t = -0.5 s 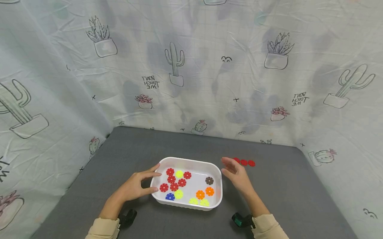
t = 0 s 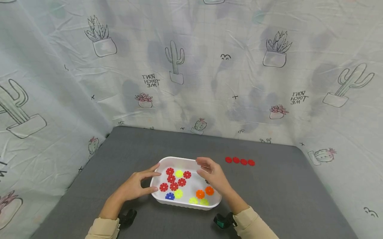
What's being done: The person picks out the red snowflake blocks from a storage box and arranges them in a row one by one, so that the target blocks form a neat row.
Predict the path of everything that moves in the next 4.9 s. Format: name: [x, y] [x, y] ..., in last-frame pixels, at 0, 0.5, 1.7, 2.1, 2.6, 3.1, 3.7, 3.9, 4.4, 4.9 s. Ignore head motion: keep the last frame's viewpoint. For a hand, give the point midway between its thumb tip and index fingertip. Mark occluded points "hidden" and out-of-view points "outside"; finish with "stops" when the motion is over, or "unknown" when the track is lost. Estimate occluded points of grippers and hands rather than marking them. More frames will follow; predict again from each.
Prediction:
red snowflake block: [187, 175] [187, 175] [189, 177] [189, 178] [189, 177] [189, 177] [190, 178] [192, 175] [213, 167] [236, 165]
right hand: [195, 167] [184, 170] [184, 178] [184, 180] [183, 181] [184, 180] [186, 176] [189, 173] [211, 165] [236, 163]

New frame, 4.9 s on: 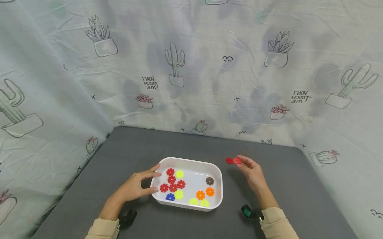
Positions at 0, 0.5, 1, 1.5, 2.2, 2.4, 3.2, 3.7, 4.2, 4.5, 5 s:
red snowflake block: [237, 161] [259, 163] stops
right hand: [237, 162] [258, 164] [261, 164] [261, 164] [260, 161] [252, 160] [201, 165] [182, 168] [179, 181] [178, 185] [178, 187]

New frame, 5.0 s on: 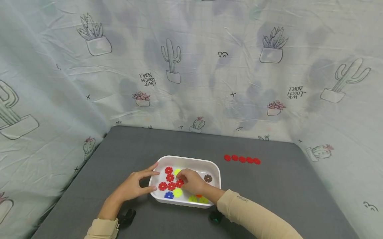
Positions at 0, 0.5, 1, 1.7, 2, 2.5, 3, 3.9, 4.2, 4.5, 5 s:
red snowflake block: [180, 183] [180, 184] [181, 182] [182, 175] [184, 173] [200, 163] [216, 155] [230, 158] [229, 159] stops
right hand: [176, 185] [175, 187] [175, 186] [178, 177] [181, 173] [198, 163] [216, 156] [229, 159] [229, 161] stops

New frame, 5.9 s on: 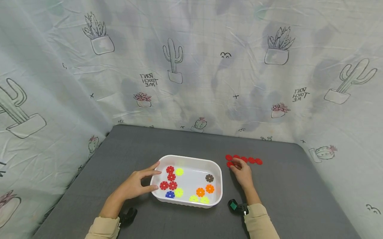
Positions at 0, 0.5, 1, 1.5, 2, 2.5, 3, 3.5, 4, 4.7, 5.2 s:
red snowflake block: [173, 185] [173, 185] [173, 185] [173, 185] [173, 185] [173, 185] [173, 185] [173, 185] [174, 184] [173, 181] [173, 174]
right hand: [231, 163] [229, 161] [222, 158] [200, 159] [175, 165] [169, 180] [169, 185] [168, 187] [169, 188] [168, 184] [171, 176]

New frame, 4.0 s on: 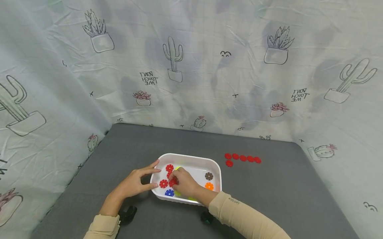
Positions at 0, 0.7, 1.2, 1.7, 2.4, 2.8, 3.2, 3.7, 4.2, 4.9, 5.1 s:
red snowflake block: [174, 182] [172, 180] [173, 173] [184, 169] [220, 157] [236, 159] [238, 163] [237, 164] [237, 164] hidden hidden
right hand: [168, 186] [168, 183] [171, 175] [182, 169] [220, 159] [237, 161] [239, 163] [238, 164] [238, 164] [228, 159] [219, 158]

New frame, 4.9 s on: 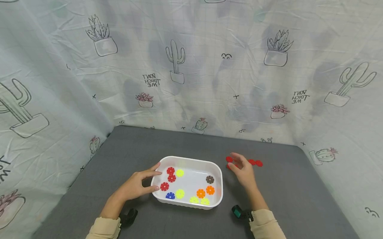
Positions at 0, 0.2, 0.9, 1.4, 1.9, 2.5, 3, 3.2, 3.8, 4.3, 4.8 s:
red snowflake block: [165, 187] [165, 187] [165, 187] [165, 187] [165, 187] [164, 186] [165, 187] [165, 187] [164, 185] [165, 180] [172, 175]
right hand: [228, 160] [220, 159] [177, 165] [163, 178] [162, 186] [160, 188] [160, 190] [160, 189] [160, 187] [162, 181] [169, 176]

